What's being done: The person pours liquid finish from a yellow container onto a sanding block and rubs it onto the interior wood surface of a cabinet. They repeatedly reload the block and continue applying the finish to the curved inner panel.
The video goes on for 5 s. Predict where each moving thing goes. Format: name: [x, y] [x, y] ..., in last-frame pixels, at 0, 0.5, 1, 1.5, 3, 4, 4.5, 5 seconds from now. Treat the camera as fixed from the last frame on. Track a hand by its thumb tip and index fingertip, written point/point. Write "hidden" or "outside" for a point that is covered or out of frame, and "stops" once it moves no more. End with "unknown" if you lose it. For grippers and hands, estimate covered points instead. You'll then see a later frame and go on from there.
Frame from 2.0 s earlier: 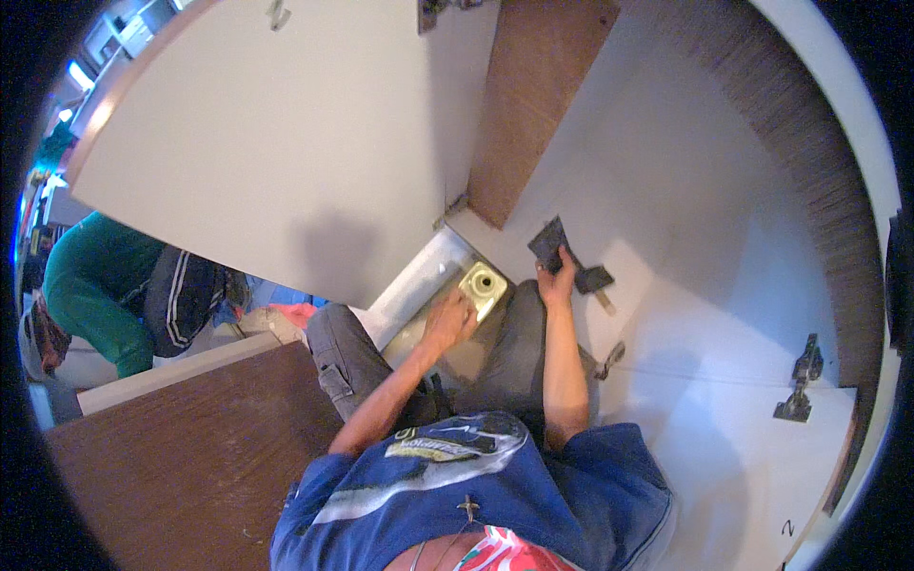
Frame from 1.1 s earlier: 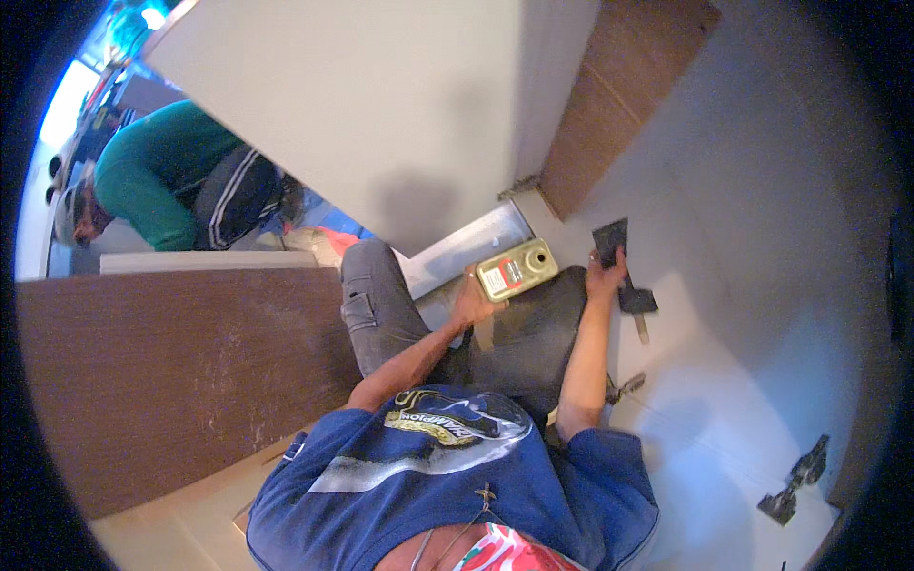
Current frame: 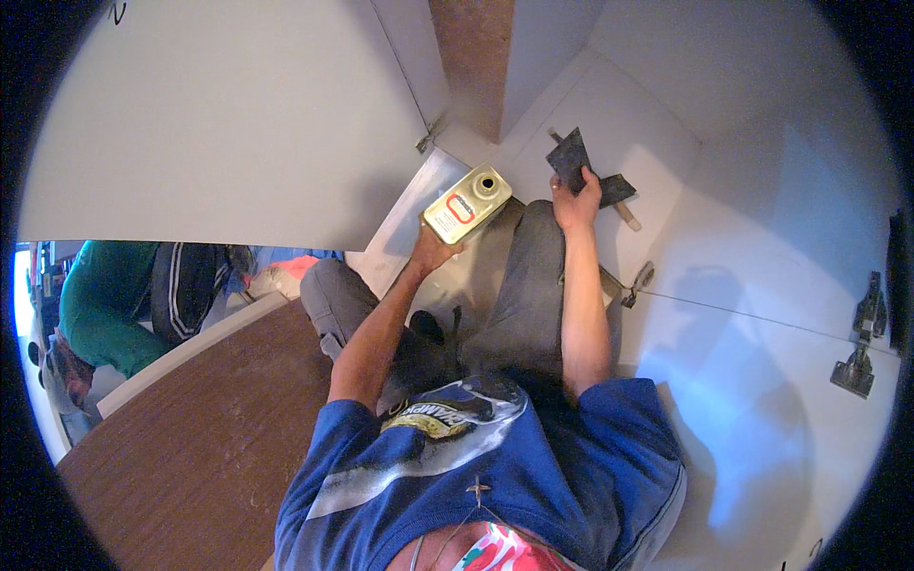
flat black rectangular applicator: [570, 157] [613, 147] [583, 160] [596, 158] [516, 167] [571, 187] [572, 178] [573, 171]
left hand: [469, 250]/[457, 216] [410, 253]/[415, 210] [461, 255]/[435, 214] [473, 246]/[449, 211] [459, 236]/[431, 202] [427, 241]/[410, 200] [430, 244]/[407, 202] [454, 256]/[434, 221]
right hand: [578, 169]/[574, 164] [628, 159]/[622, 156] [593, 174]/[595, 166] [612, 162]/[606, 158] [515, 180]/[519, 169] [584, 193]/[576, 188] [586, 191]/[578, 182] [584, 188]/[584, 180]

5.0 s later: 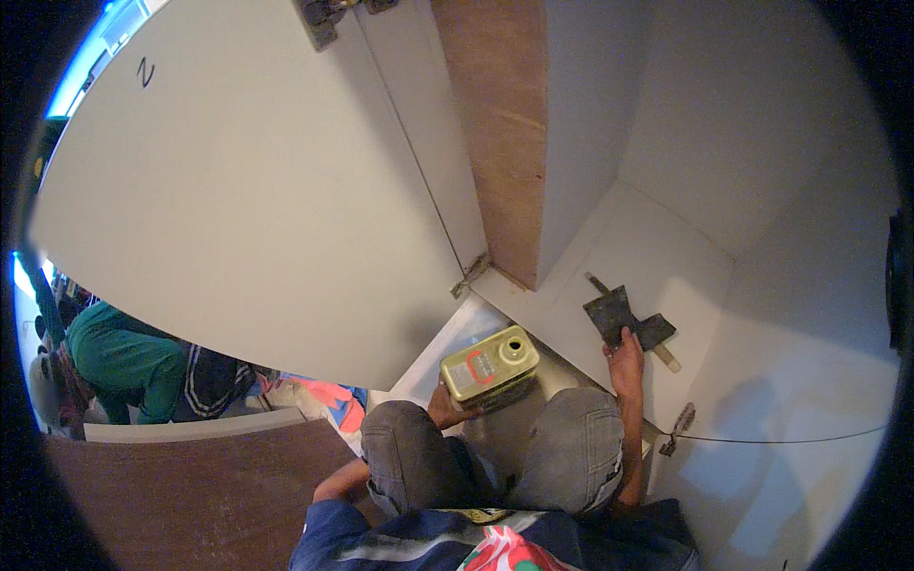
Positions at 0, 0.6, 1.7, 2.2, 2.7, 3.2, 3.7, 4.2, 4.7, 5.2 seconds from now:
yellow and black metal can: [490, 368] [482, 398] stops
flat black rectangular applicator: [610, 314] [601, 306] [582, 323] [578, 357] stops
white cabinet door marked 2: [243, 193] [243, 193] [243, 193] [243, 193] [243, 193] [271, 193] [273, 204] [269, 193] [258, 191] [258, 195]
left hand: [483, 406]/[465, 369] [456, 420]/[448, 391] [443, 406]/[440, 394] [432, 413]/[431, 403] [292, 364]/[295, 355] [265, 313]/[246, 298] [267, 313]/[245, 294] [259, 314]/[240, 295] [258, 312]/[238, 295] [256, 317]/[233, 299]
right hand: [621, 332]/[622, 323] [610, 326]/[609, 319] [603, 329]/[601, 333] [588, 331]/[592, 321] [459, 141]/[468, 107] outside outside outside outside outside

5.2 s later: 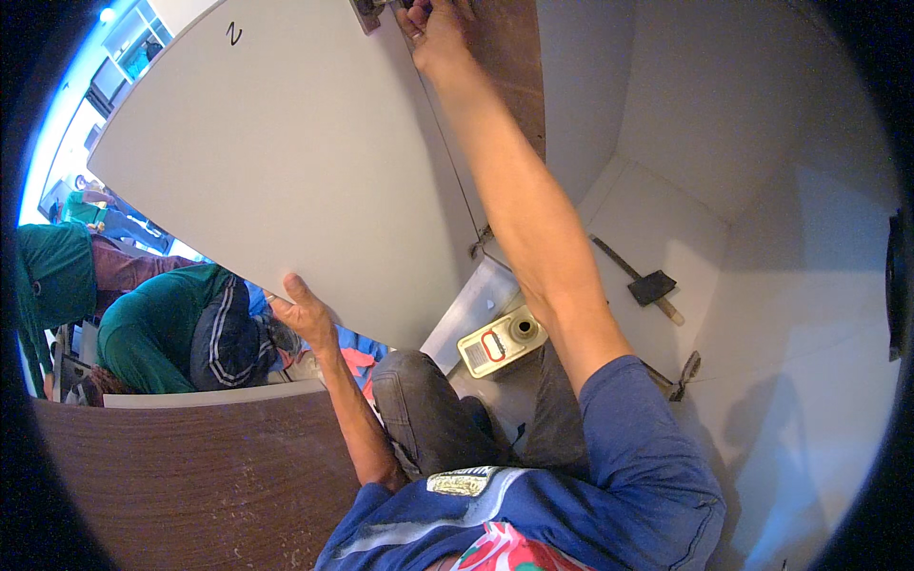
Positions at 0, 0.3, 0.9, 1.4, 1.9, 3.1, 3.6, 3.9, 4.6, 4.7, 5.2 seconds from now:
yellow and black metal can: [501, 341] [501, 341] [501, 341] [501, 341] [501, 341] [501, 341] [503, 337] [517, 320] [517, 305] stops
flat black rectangular applicator: [582, 304] [582, 304] [582, 304] [582, 304] [582, 304] [582, 304] [587, 311] [617, 291] [571, 308] [563, 307] [540, 317]
white cabinet door marked 2: [293, 164] [286, 165] [285, 172] [290, 162] [290, 163] [323, 219] stops
left hand: [289, 274]/[265, 263] [289, 274]/[261, 264] [288, 277]/[260, 268] [290, 279]/[267, 266] [293, 280]/[274, 265] [418, 378]/[403, 377] [498, 378]/[483, 339] [496, 362]/[479, 316] [457, 351]/[444, 305] [453, 353]/[440, 307] [445, 352]/[433, 302]
right hand: outside outside outside outside [421, 0]/outside [603, 308]/[600, 268] [596, 314]/[603, 293] [633, 288]/[635, 288] [577, 299]/[580, 291] [567, 297]/[569, 290] [544, 308]/[543, 306]

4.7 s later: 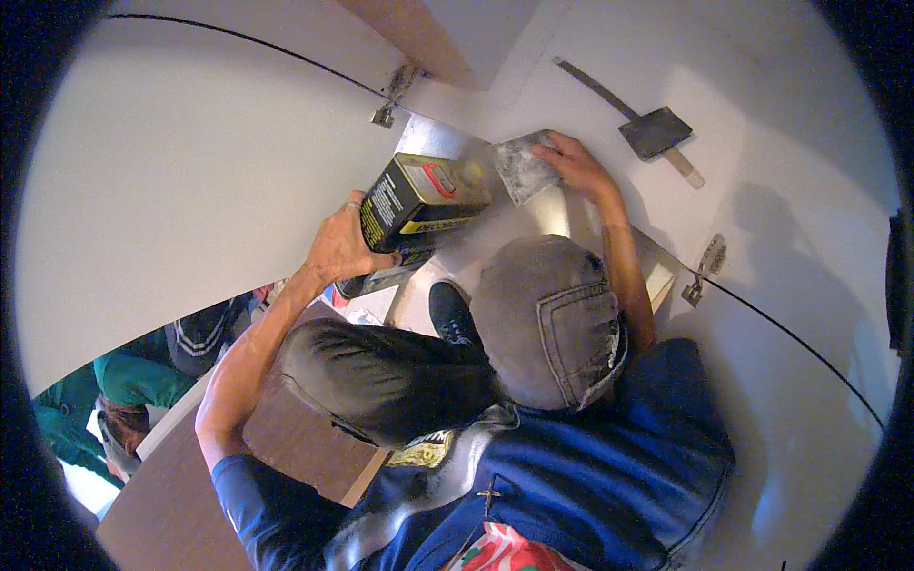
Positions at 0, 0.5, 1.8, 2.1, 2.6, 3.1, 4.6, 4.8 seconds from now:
yellow and black metal can: [421, 206] [418, 202] [409, 205] [404, 207] [387, 224] [377, 217] [328, 280] [326, 270]
flat black rectangular applicator: [526, 166] [502, 179] [492, 188] [491, 190] [488, 178] [482, 144] hidden hidden
left hand: [393, 256]/[367, 203] [379, 261]/[354, 202] [371, 266]/[346, 206] [371, 268]/[346, 206] [375, 272]/[349, 217] [406, 246]/[364, 201] [428, 269]/[386, 234] [425, 268]/[381, 234]
right hand: [532, 148]/[537, 137] [507, 164]/[507, 160] [497, 175]/[493, 163] [497, 177]/[498, 167] [497, 160]/[492, 156] [509, 116]/[495, 105] unknown

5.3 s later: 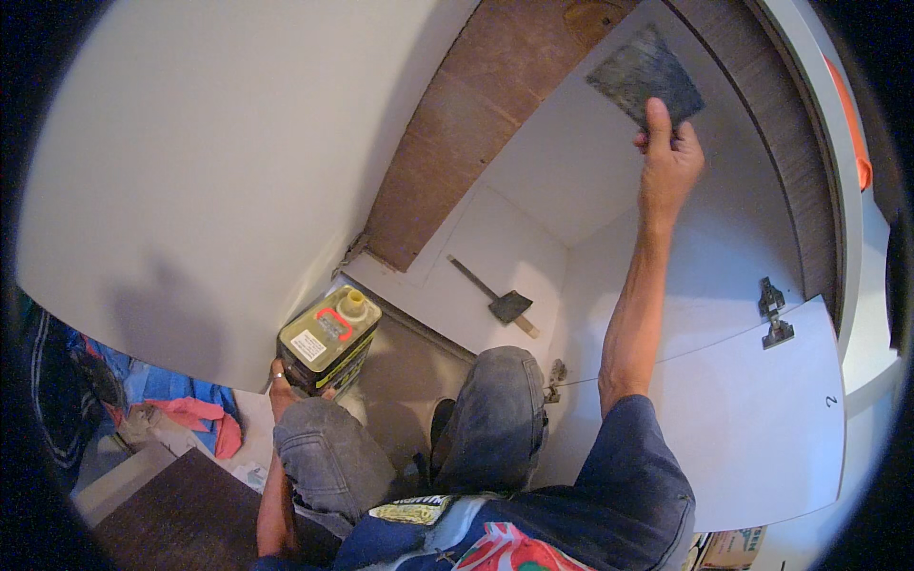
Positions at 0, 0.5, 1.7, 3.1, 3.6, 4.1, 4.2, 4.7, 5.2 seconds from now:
flat black rectangular applicator: [646, 80] [628, 68] [515, 23] [576, 6] outside [625, 19] [640, 30] [525, 62] [548, 125]
right hand: [650, 96]/[641, 114] [625, 81]/[622, 105] [514, 37]/[524, 66] [576, 5]/[587, 37] outside/[577, 13] [626, 28]/[633, 61] [640, 40]/[645, 75] [529, 90]/[535, 119] [544, 146]/[547, 166]

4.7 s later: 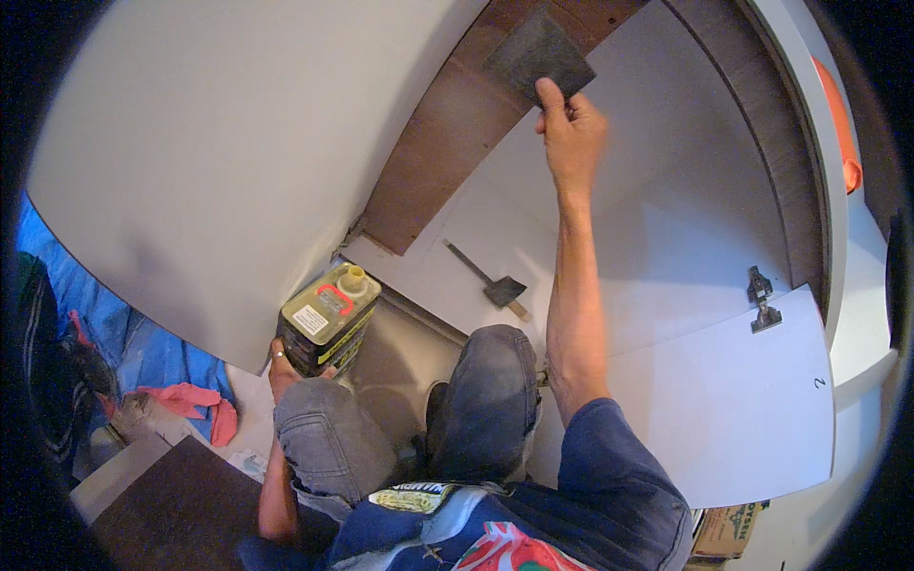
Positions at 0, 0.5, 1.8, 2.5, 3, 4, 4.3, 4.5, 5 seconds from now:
flat black rectangular applicator: [541, 59] [557, 120] [547, 34] [603, 16] outside outside outside outside [670, 25]
right hand: [544, 86]/[545, 114] [552, 141]/[552, 159] [550, 45]/[561, 58] [615, 36]/[614, 57] outside outside/[628, 20] outside outside [682, 37]/[680, 63]

